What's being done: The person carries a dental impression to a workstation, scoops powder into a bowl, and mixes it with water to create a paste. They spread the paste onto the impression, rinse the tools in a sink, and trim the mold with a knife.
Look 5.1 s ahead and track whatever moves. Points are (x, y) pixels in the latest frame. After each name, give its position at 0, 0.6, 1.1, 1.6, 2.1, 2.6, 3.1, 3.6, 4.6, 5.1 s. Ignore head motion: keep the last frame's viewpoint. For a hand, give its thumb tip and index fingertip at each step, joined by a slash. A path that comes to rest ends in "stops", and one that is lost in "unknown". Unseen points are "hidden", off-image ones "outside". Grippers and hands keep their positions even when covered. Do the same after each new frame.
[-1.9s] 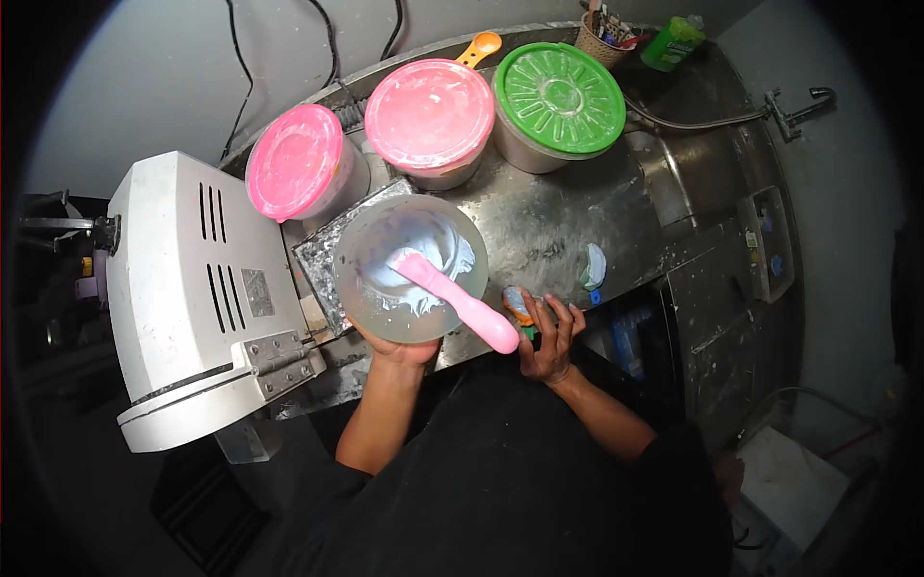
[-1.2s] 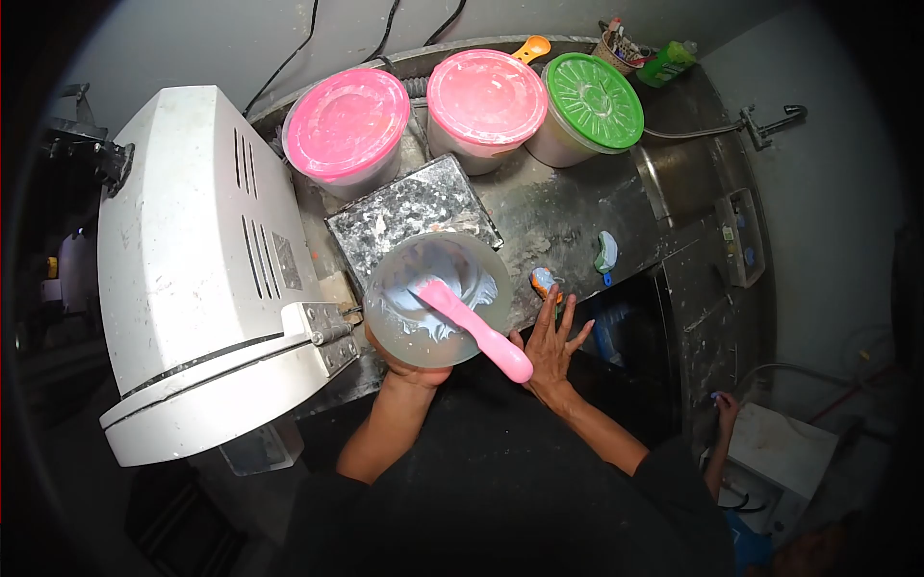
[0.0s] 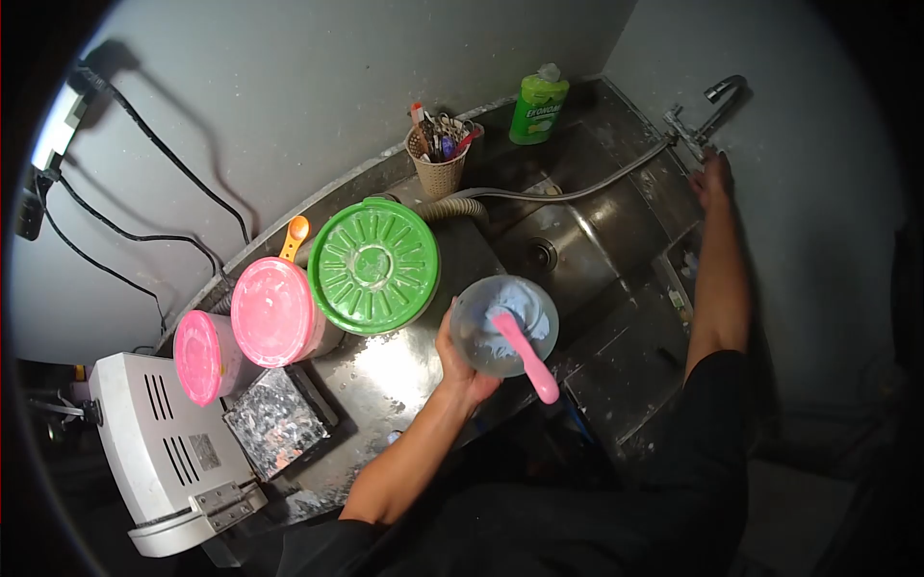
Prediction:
translucent mixing bowl: (504, 326) (561, 233) (547, 227) (546, 231) (516, 224) (539, 222) (516, 213) (524, 226) (546, 217) (601, 279)
pink spatula: (525, 355) (561, 257) (554, 248) (548, 250) (562, 246) (544, 248) (571, 243) (598, 217) (653, 162) (675, 150)
left hand: (454, 301)/(496, 291) (530, 221)/(557, 213) (520, 227)/(542, 213) (516, 228)/(533, 225) (530, 214)/(496, 220) (508, 220)/(527, 209) (536, 200)/(497, 200) (526, 212)/(494, 216) (568, 217)/(535, 204) (617, 291)/(610, 249)
right hand: (706, 151)/(714, 152) (580, 244)/(597, 229) (566, 242)/(569, 234) (556, 246)/(558, 249) (572, 246)/(569, 252) (562, 246)/(558, 236) (572, 222)/(569, 231) (557, 208)/(549, 208) (676, 168)/(669, 161) (711, 148)/(694, 137)

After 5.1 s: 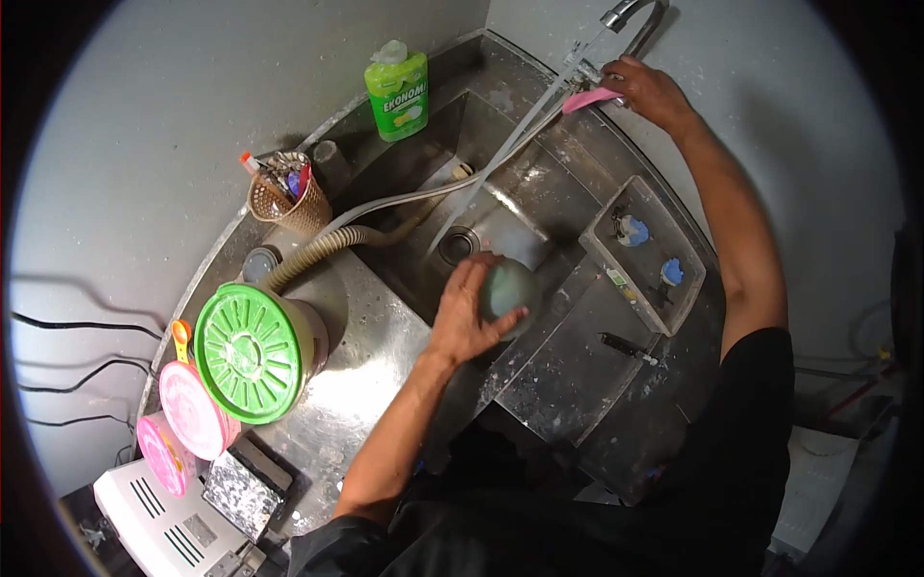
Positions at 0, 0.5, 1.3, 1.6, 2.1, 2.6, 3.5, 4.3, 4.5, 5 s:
translucent mixing bowl: (504, 293) (570, 350) (556, 349) stops
pink spatula: (588, 100) (584, 204) (295, 185) stops
green dental impression with blue handle: (393, 434) (393, 434) (393, 434) (392, 436) (383, 416) (353, 429) (348, 401) (345, 460) (335, 470) (303, 487)
black-handled knife: (630, 349) (630, 349) (630, 349) (630, 349) (672, 354) (382, 434) (375, 434) (352, 463) (340, 471) (296, 489)
left hand: (522, 310)/(503, 261) (582, 387)/(597, 335) (446, 455)/(427, 444) (412, 445)/(377, 421) (376, 399)/(373, 391) (308, 410)/(365, 415) (312, 386)/(330, 378) (362, 448)/(347, 459) (353, 459)/(337, 467) (313, 480)/(303, 486)
right hand: (630, 91)/(606, 82) (607, 224)/(598, 205) (292, 214)/(292, 183) (637, 350)/(639, 341) (658, 358)/(664, 350) (426, 454)/(427, 442) (388, 452)/(399, 447) (357, 467)/(386, 463) (347, 478)/(376, 474) (301, 496)/(313, 486)

